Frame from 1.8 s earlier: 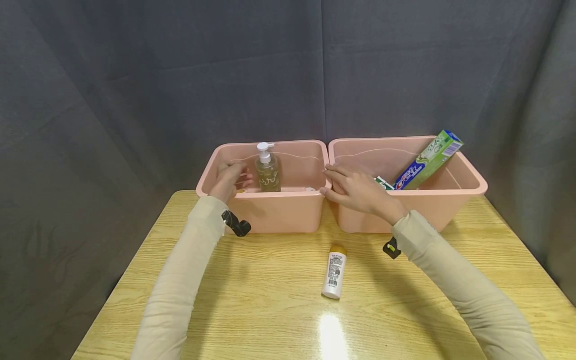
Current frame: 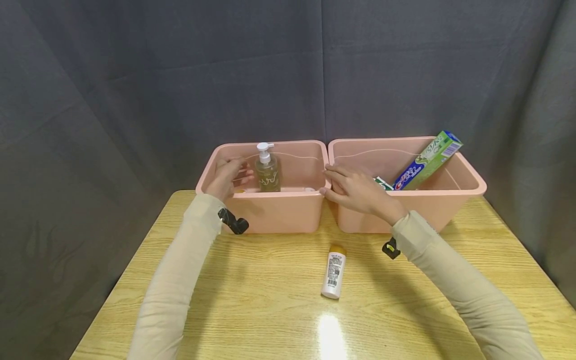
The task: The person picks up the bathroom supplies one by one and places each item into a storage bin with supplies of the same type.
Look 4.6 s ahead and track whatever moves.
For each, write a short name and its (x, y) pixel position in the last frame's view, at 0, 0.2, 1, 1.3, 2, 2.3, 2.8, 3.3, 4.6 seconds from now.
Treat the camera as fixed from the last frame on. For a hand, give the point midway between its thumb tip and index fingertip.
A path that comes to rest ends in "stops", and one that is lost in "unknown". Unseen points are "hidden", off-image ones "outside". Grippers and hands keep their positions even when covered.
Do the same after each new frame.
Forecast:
left hand: (252, 163) (253, 163) (257, 163) (258, 163) (261, 162) (264, 162) (267, 162) (269, 161) (274, 171)

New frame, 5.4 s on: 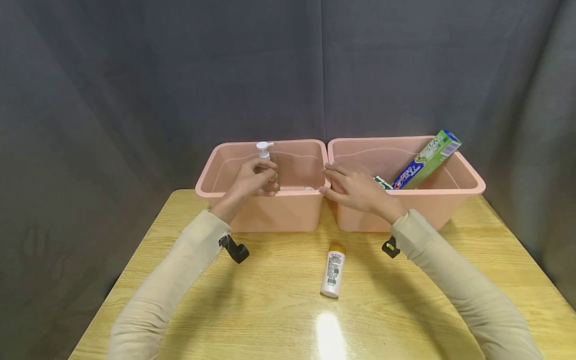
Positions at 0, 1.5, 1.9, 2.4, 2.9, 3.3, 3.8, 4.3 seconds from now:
left hand: (278, 170) (295, 192) (297, 200) (300, 213) (302, 223) (306, 230) (310, 237) (316, 245)

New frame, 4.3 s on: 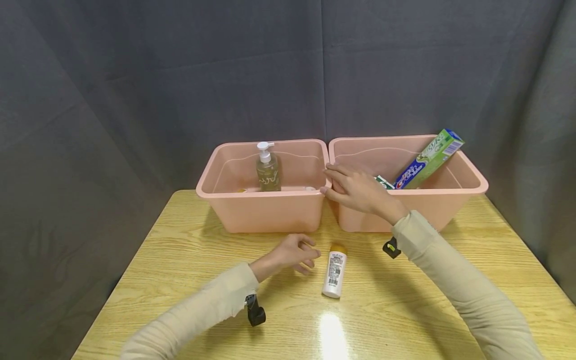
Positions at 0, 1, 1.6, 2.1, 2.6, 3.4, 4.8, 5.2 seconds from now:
small white shampoo bottle with gold cap: (335, 271) (335, 271) (334, 271) (335, 272) (333, 274) (329, 272) (322, 267) (320, 259)
left hand: (318, 245) (329, 256) (333, 259) (334, 261) (332, 266) (329, 263) (324, 257) (322, 250)

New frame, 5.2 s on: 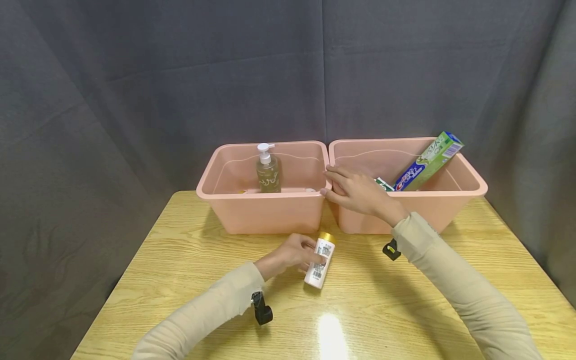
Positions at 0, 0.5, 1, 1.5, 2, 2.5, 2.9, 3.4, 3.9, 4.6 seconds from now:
small white shampoo bottle with gold cap: (320, 261) (317, 256) (314, 249) (311, 245) (309, 241) (307, 237) (304, 232) (302, 226) (300, 218) (295, 202)
left hand: (321, 252) (319, 247) (316, 241) (313, 237) (311, 233) (308, 229) (306, 224) (304, 218) (301, 210) (296, 196)

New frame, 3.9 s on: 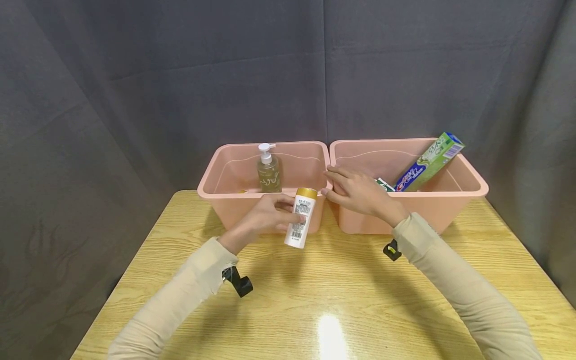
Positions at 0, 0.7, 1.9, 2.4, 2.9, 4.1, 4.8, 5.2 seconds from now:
small white shampoo bottle with gold cap: (301, 218) (296, 202) (294, 181) (297, 172) (298, 165) (300, 162) (299, 166) (297, 169)
left hand: (302, 210) (297, 196) (295, 176) (298, 168) (298, 162) (300, 159) (298, 163) (297, 166)

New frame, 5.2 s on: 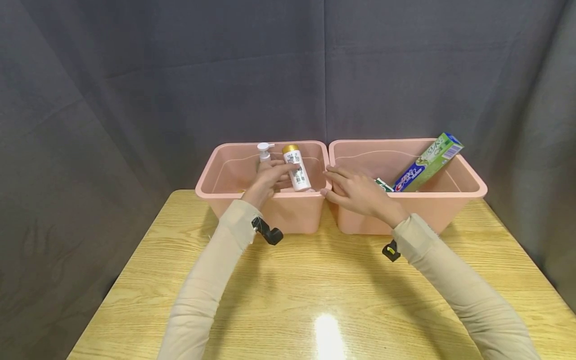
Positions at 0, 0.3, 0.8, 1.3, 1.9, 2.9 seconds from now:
small white shampoo bottle with gold cap: (296, 168) (297, 170) (298, 170) (309, 188) hidden hidden

